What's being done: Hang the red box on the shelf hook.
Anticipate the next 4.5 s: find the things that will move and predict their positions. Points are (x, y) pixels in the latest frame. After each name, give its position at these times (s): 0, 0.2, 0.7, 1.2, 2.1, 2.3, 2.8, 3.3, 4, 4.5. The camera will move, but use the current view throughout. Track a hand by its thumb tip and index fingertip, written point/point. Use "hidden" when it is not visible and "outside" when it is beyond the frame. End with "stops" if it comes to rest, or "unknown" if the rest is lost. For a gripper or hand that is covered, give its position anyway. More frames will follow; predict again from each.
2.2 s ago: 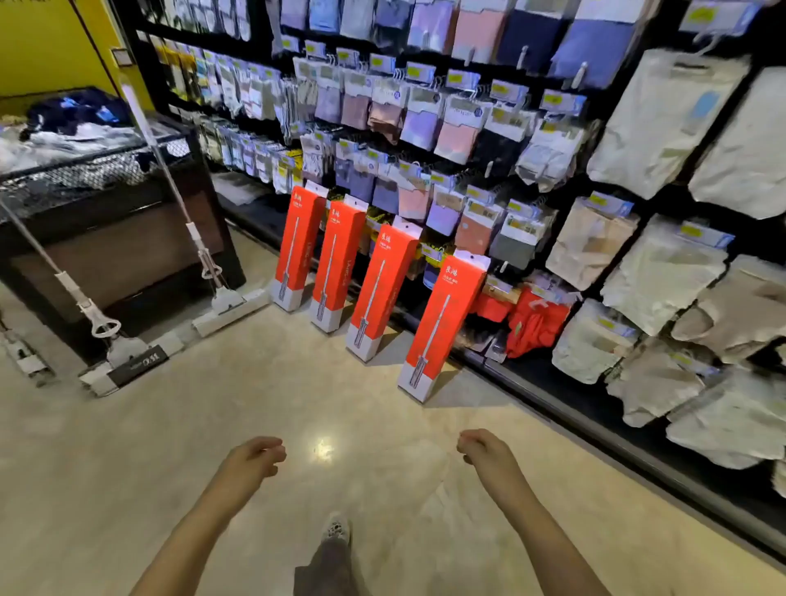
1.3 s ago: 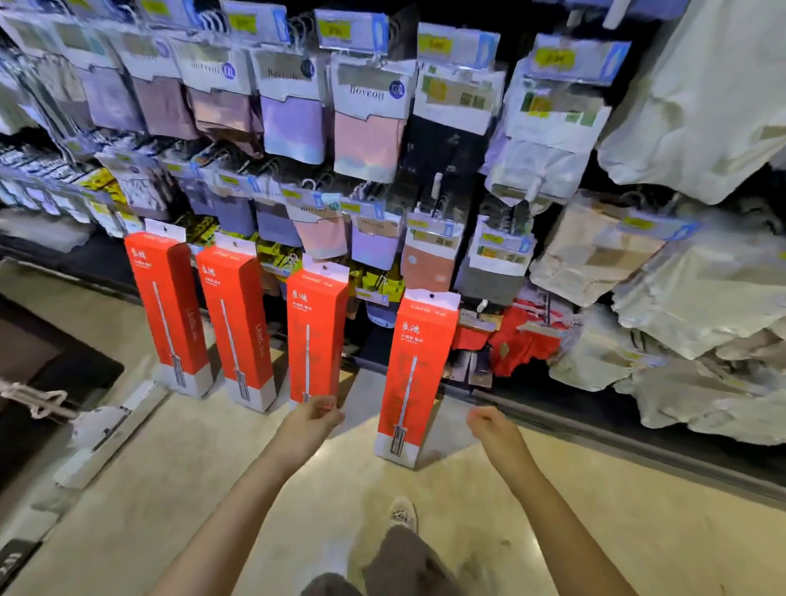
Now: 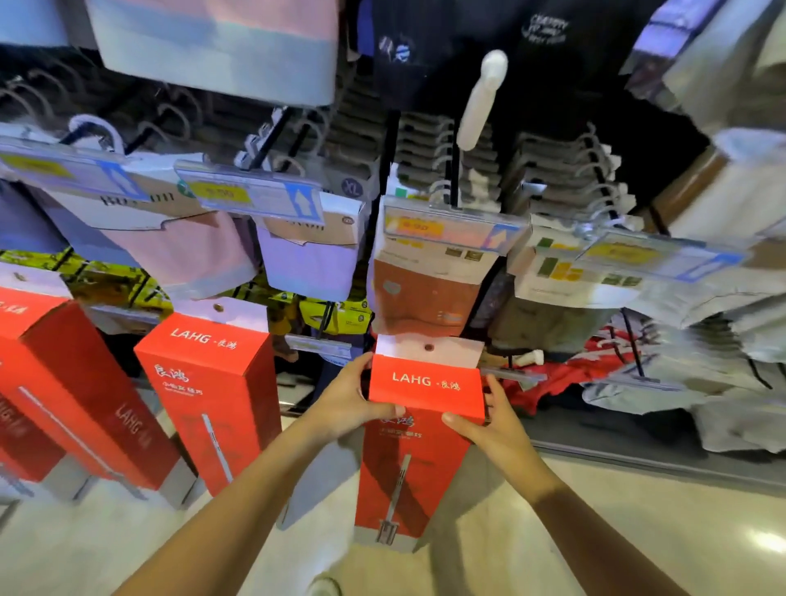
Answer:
tall red mop box: (411, 449) (411, 460) (416, 492) outside hidden hidden hidden hidden hidden hidden
left hand: (403, 412)/(392, 362) (395, 446)/(380, 372) (393, 528)/(387, 435) outside unknown
right hand: (440, 417)/(468, 369) (434, 456)/(463, 386) (446, 550)/(482, 470) outside unknown

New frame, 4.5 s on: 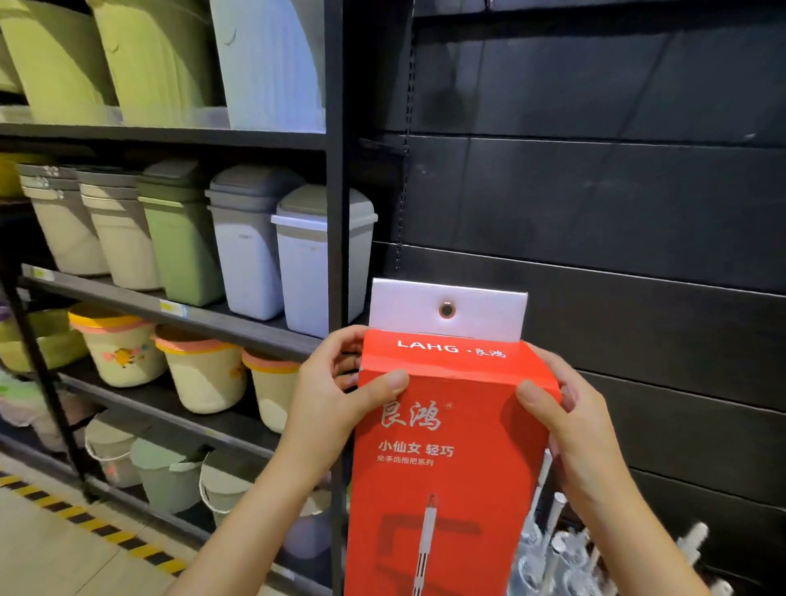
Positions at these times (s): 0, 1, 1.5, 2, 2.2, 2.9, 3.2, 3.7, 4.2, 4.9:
tall red mop box: (442, 479) (432, 209) (438, 132) (439, 83) (443, 70) (451, 39) (452, 28) (453, 11) (456, 16) (461, 50)
left hand: (403, 381)/(386, 330) (408, 155)/(412, 146) (415, 68)/(423, 72) outside/(428, 4) outside outside outside outside outside outside
right hand: (513, 393)/(502, 345) (477, 164)/(481, 156) (480, 70)/(489, 69) outside outside outside outside outside outside outside

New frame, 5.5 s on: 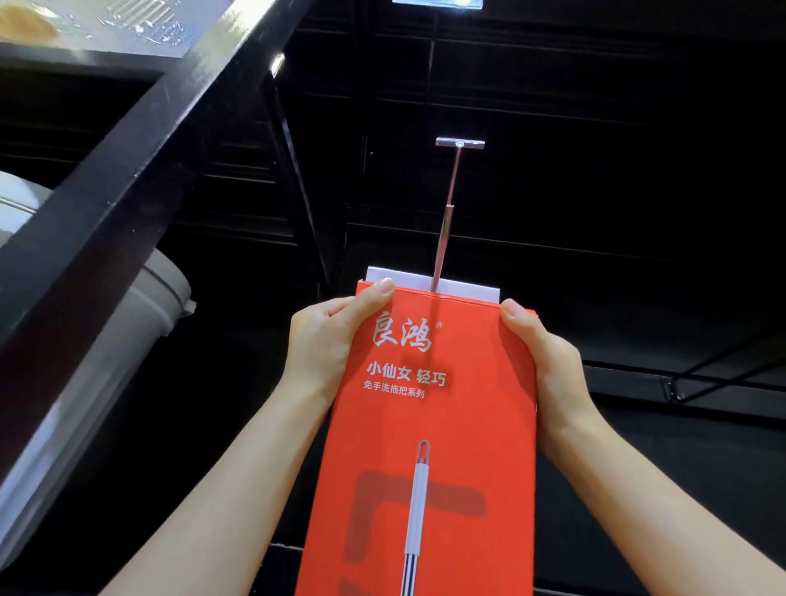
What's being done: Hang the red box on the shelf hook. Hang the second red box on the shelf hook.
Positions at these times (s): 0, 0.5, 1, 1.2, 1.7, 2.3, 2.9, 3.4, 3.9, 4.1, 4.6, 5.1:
tall red mop box: (427, 449) (420, 471) (411, 475) (411, 480) (410, 484) (408, 515) outside outside hidden hidden hidden hidden
left hand: (394, 282)/(395, 304) (397, 333)/(395, 355) (389, 352)/(393, 371) (389, 359)/(391, 381) (390, 360)/(391, 384) (388, 398)/(385, 401) outside/(348, 574) outside/(311, 556) unknown
right hand: (492, 311)/(481, 332) (476, 346)/(464, 358) (459, 368)/(451, 384) (459, 373)/(450, 392) (455, 373)/(451, 390) (451, 413)/(444, 403) outside outside unknown

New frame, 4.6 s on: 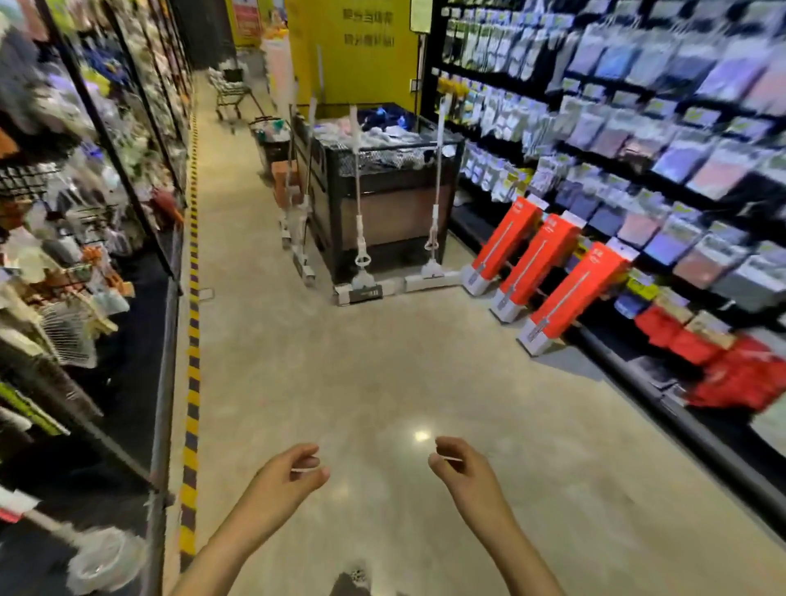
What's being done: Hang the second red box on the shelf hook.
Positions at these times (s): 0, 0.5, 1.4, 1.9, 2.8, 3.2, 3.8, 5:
tall red mop box: (575, 299) (575, 299) (575, 299) (575, 299) (575, 299) (579, 299) (571, 300) (644, 283)
left hand: (326, 475)/(320, 452) (400, 299)/(397, 297) (491, 198)/(489, 200) (569, 192)/(567, 195) (595, 242)/(593, 242) (597, 251)/(608, 242) (585, 248)/(594, 244) (664, 187)/(712, 185)
right hand: (428, 459)/(429, 443) (481, 328)/(483, 323) (557, 223)/(557, 219) (594, 228)/(595, 227) (611, 255)/(622, 263) (604, 259)/(620, 260) (594, 258)/(613, 261) (652, 205)/(696, 207)

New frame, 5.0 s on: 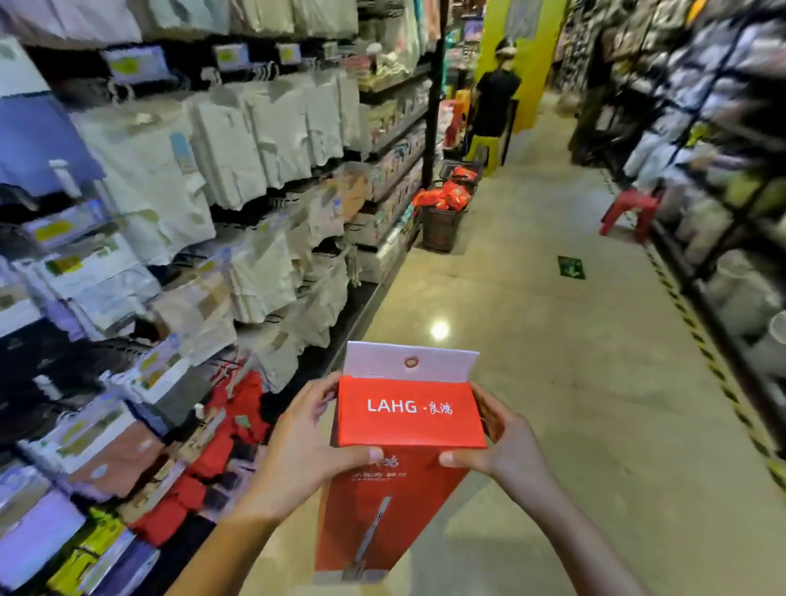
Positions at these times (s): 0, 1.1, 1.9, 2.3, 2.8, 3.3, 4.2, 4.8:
tall red mop box: (391, 473) outside outside outside outside outside outside outside
left hand: (387, 460)/(358, 371) outside outside outside outside outside outside outside
right hand: (435, 469)/(452, 383) outside outside outside outside outside outside outside

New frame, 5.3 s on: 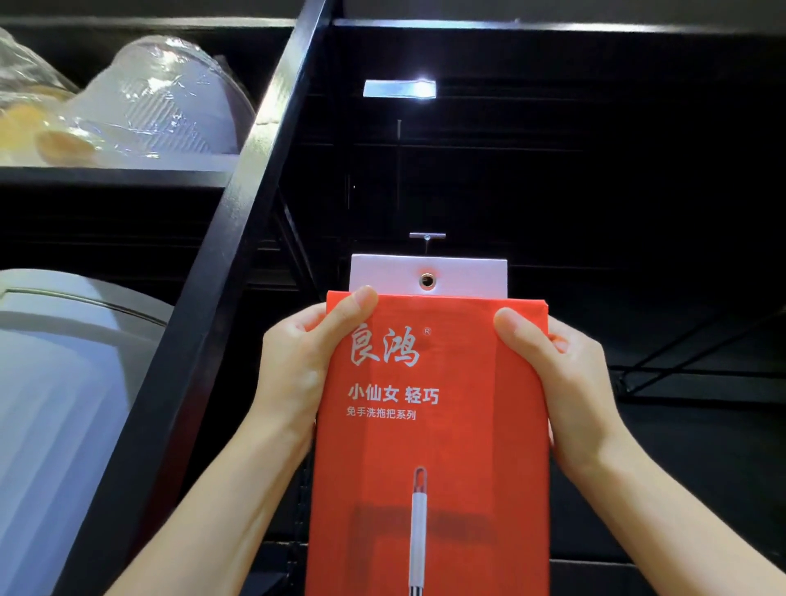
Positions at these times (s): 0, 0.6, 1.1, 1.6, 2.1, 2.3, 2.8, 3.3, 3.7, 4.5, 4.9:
tall red mop box: (432, 452) (421, 443) (418, 444) (423, 452) (418, 467) (419, 471) (418, 471) (414, 466) (412, 464) (414, 467) (407, 473)
left hand: (381, 297)/(383, 322) (380, 300)/(384, 316) (386, 296)/(389, 313) (389, 304)/(393, 324) (390, 321)/(392, 345) (389, 331)/(391, 352) (385, 348)/(390, 372) (385, 361)/(388, 378) (383, 366)/(387, 384) (384, 362)/(385, 393) (379, 360)/(384, 394)
right hand: (501, 317)/(477, 316) (482, 313)/(467, 316) (483, 309)/(466, 317) (479, 317)/(461, 332) (469, 338)/(455, 355) (465, 343)/(454, 359) (458, 362)/(450, 378) (450, 372)/(442, 388) (446, 378)/(441, 394) (445, 372)/(441, 397) (446, 378)/(435, 394)

